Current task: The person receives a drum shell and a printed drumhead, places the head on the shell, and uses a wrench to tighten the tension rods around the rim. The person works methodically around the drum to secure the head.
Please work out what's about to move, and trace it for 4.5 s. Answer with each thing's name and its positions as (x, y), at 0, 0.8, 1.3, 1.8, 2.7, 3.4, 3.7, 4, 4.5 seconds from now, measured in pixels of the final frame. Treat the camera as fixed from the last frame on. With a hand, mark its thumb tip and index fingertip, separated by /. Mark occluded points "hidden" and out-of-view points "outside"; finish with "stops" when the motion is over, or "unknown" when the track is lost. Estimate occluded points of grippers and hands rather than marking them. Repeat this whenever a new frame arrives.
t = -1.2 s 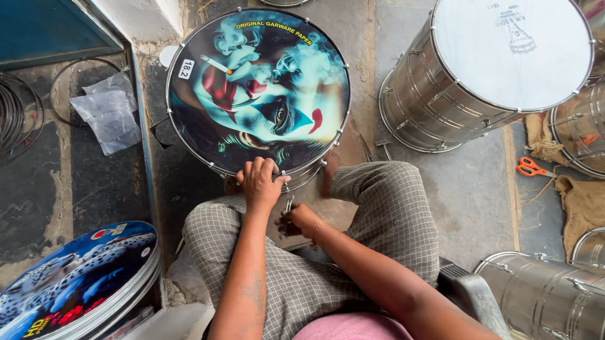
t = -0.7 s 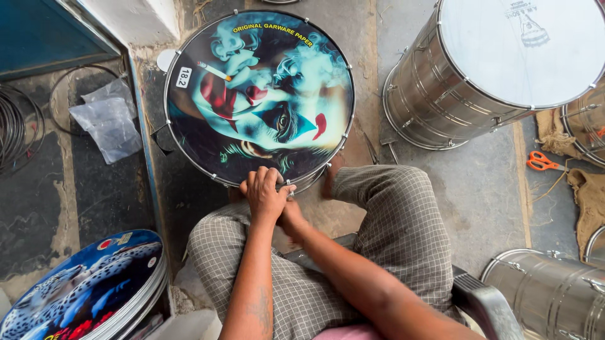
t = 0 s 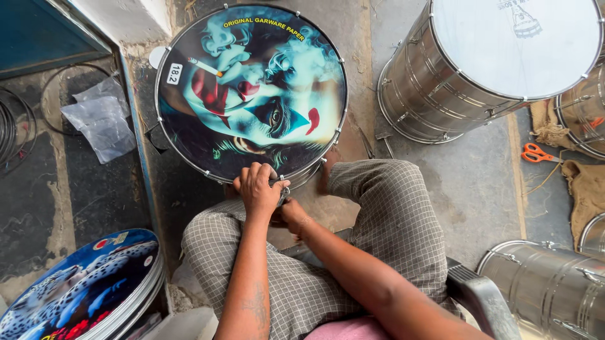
small metal wrench: (283, 198) (284, 196) (285, 205) (289, 198) (287, 197) (286, 195) (298, 193) (301, 198) hidden
right hand: (270, 208)/(269, 204) (278, 202)/(277, 203) (282, 216)/(280, 214) (294, 214)/(290, 207) (285, 202)/(285, 201) (269, 198)/(269, 196) (301, 210)/(295, 208) (305, 208)/(304, 208) (275, 198)/(273, 199)

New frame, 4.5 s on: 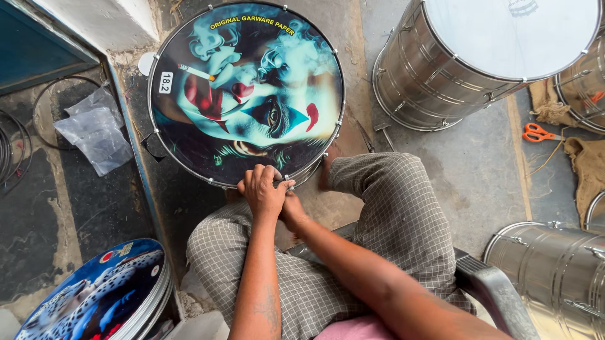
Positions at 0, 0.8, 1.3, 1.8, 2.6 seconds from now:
right hand: (274, 194)/(272, 196) (271, 195)/(269, 195) (304, 192)/(308, 197) (272, 191)/(265, 193) (284, 209)/(283, 210)

